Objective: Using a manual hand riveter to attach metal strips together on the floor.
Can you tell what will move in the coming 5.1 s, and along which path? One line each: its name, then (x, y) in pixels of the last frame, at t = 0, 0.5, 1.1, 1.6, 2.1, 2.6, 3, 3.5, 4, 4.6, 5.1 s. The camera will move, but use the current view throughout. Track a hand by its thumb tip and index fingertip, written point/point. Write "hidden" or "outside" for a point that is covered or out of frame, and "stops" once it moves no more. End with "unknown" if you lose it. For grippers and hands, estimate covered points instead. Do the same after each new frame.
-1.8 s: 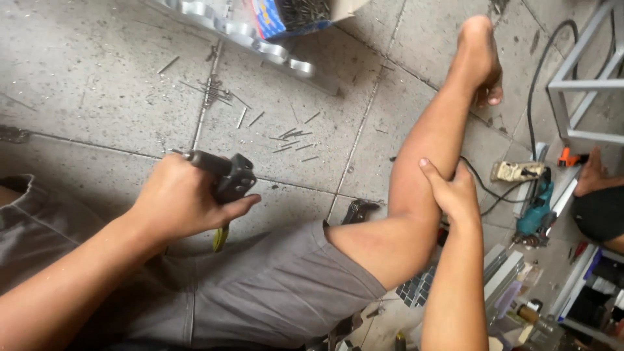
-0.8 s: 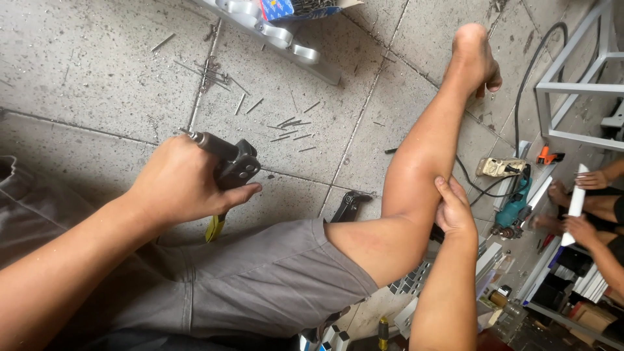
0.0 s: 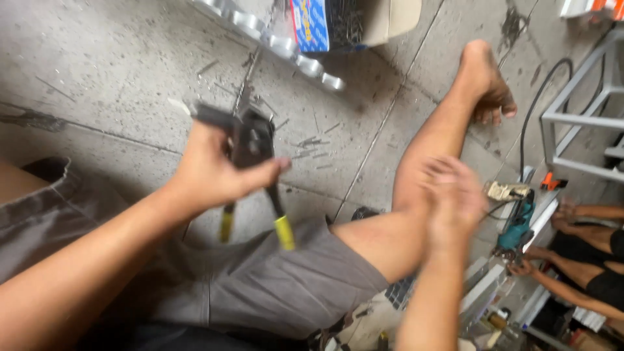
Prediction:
black hand riveter with yellow grips: (252, 156) (231, 127) (310, 119) (284, 101) (306, 70) (299, 105) (304, 109) (311, 107) (311, 111) (324, 107) (336, 106)
long scalloped aluminium strip: (268, 39) (268, 39) (268, 39) (268, 39) (268, 39) (188, 5) (198, 10) (201, 12) outside outside outside
small blind rivet: (179, 105) (161, 49) hidden hidden hidden hidden hidden hidden hidden hidden hidden
left hand: (291, 166)/(268, 149) (251, 139)/(239, 125) (233, 96)/(220, 52) (232, 92)/(216, 44) (241, 87)/(236, 55) (289, 39)/(320, 66) (291, 40)/(316, 79) (293, 47)/(316, 78) (297, 50)/(322, 84) (307, 59)/(322, 88) (306, 58)/(320, 87)
right hand: (435, 188)/(443, 177) (241, 205)/(223, 202) (307, 164)/(269, 156) (286, 149)/(262, 152) (325, 101)/(312, 127) (280, 153)/(286, 164) (290, 175)/(307, 170) (301, 167)/(301, 152) (300, 176)/(307, 175) (351, 200)/(349, 205) (382, 190)/(371, 192)

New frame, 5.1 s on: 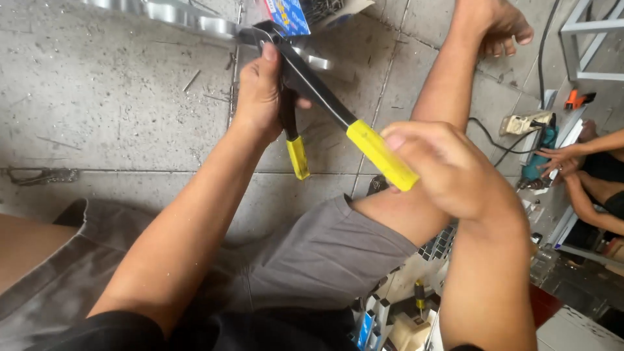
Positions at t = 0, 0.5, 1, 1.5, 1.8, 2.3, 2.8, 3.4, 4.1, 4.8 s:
black hand riveter with yellow grips: (307, 88) (289, 105) (283, 105) (283, 104) (284, 107) (278, 127) (237, 122) (246, 129) (258, 194) (226, 131)
long scalloped aluminium strip: (175, 17) outside outside outside outside outside stops
small blind rivet: hidden hidden hidden hidden hidden hidden hidden outside (267, 166) (95, 79)
left hand: (265, 50)/(290, 74) (255, 41)/(284, 77) (254, 41)/(277, 71) (255, 41)/(275, 73) (253, 42)/(275, 74) (295, 144)/(279, 129) (259, 167)/(221, 129) (245, 164)/(219, 137) (226, 220)/(224, 196) (273, 141)/(249, 125)
right hand: (373, 154)/(364, 159) (272, 165)/(290, 159) (288, 173)/(305, 171) (282, 174)/(289, 158) (272, 159)/(283, 161) (291, 221)/(284, 200) (293, 88)/(289, 70) outside (265, 151)/(255, 149) (280, 228)/(236, 164)

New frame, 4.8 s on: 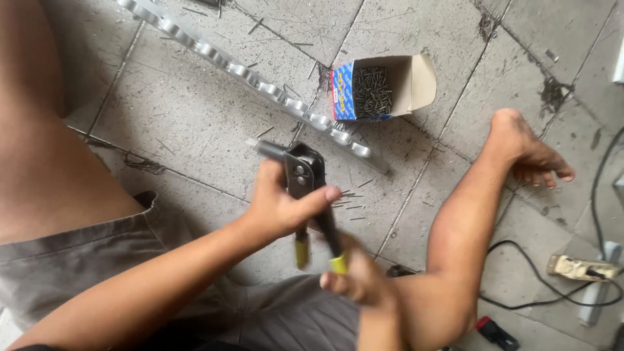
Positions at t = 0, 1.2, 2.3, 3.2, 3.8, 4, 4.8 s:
black hand riveter with yellow grips: (308, 190) (317, 161) (336, 195) (331, 196) (340, 204) (340, 206) (348, 200)
long scalloped aluminium strip: (239, 72) (194, 65) (200, 83) (214, 80) (240, 93) (238, 96) (231, 80)
left hand: (337, 205)/(324, 191) (282, 138)/(264, 99) (325, 180)/(327, 195) (332, 150)/(346, 178) (336, 159)/(349, 185) (335, 164)/(348, 186) (336, 159)/(343, 186)
right hand: (322, 272)/(305, 215) (325, 197)/(315, 194) (351, 216)/(338, 238) (324, 246)/(329, 255) (323, 248)/(331, 252) (331, 263)/(336, 262) (354, 273)/(349, 248)

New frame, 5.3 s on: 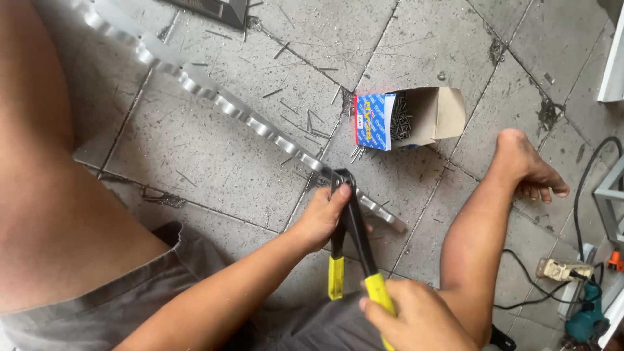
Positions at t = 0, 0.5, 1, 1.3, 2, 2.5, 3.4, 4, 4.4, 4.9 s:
black hand riveter with yellow grips: (353, 229) (353, 222) (339, 220) (341, 233) (336, 223) (337, 243) (335, 267) (369, 238) (351, 203) (343, 203)
long scalloped aluminium strip: (224, 102) (229, 103) (248, 112) (253, 107) (253, 107) (253, 107) (253, 107) (253, 107) (263, 113) (267, 119)
small blind rivet: hidden hidden hidden hidden hidden (405, 117) (376, 270) (337, 182) (330, 143) hidden
left hand: (346, 189)/(348, 210) (347, 187)/(348, 207) (344, 187)/(348, 205) (364, 221)/(354, 219) (339, 261)/(330, 218) (326, 271)/(316, 238) (306, 285)/(315, 258) (395, 244)/(370, 237) (293, 161)/(302, 147) (298, 150)/(297, 154)
right hand: (361, 307)/(372, 307) (368, 300)/(384, 311) (313, 255)/(327, 263) (321, 279)/(323, 281) (391, 112)/(393, 100) (406, 121)/(403, 114) (382, 253)/(370, 264) (344, 322)/(309, 270) (346, 256)/(315, 234) (336, 254)/(310, 237)

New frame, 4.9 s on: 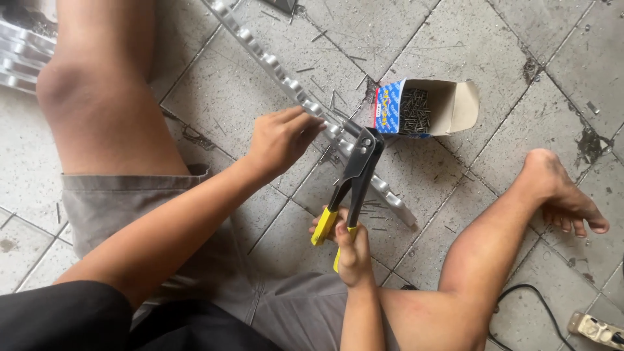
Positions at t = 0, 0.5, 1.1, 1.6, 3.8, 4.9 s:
black hand riveter with yellow grips: (356, 178) (348, 179) (354, 173) (380, 156) hidden (357, 191)
long scalloped aluminium strip: (297, 93) (308, 103) (307, 94) (309, 81) (356, 177) (375, 180)
left hand: (320, 119)/(319, 123) (312, 121)/(311, 98) (328, 109)/(301, 110) (329, 109)/(312, 106) (388, 128)/(393, 135) (343, 154)/(350, 170)
right hand: (342, 223)/(321, 211) (345, 222)/(323, 212) (358, 214)/(338, 208) (395, 187)/(383, 200) (306, 163)/(310, 161) (354, 279)/(365, 279)

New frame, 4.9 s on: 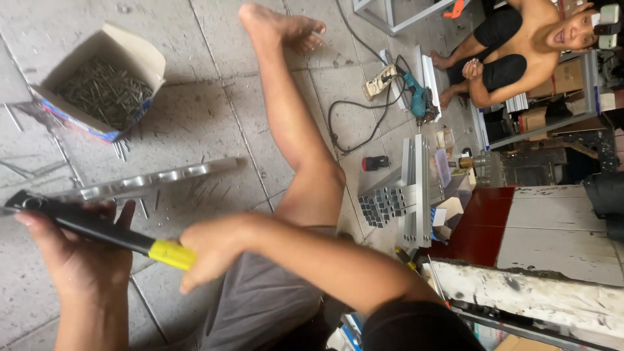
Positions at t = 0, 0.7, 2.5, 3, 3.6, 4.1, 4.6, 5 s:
black hand riveter with yellow grips: (97, 229) (107, 232) (57, 213) (48, 224) (85, 222) (79, 225) (87, 213) (105, 217)
long scalloped aluminium strip: (127, 185) (104, 194) (118, 171) (106, 176) (97, 185) (124, 180) (135, 177) (0, 185)
left hand: (14, 226)/(75, 212) (20, 225)/(76, 213) outside/(294, 50) outside/(289, 43) outside/(232, 3) outside/(63, 215) (12, 196)/(70, 198) (8, 185)/(90, 186)
right hand: (190, 291)/(208, 271) (183, 279)/(209, 262) unknown

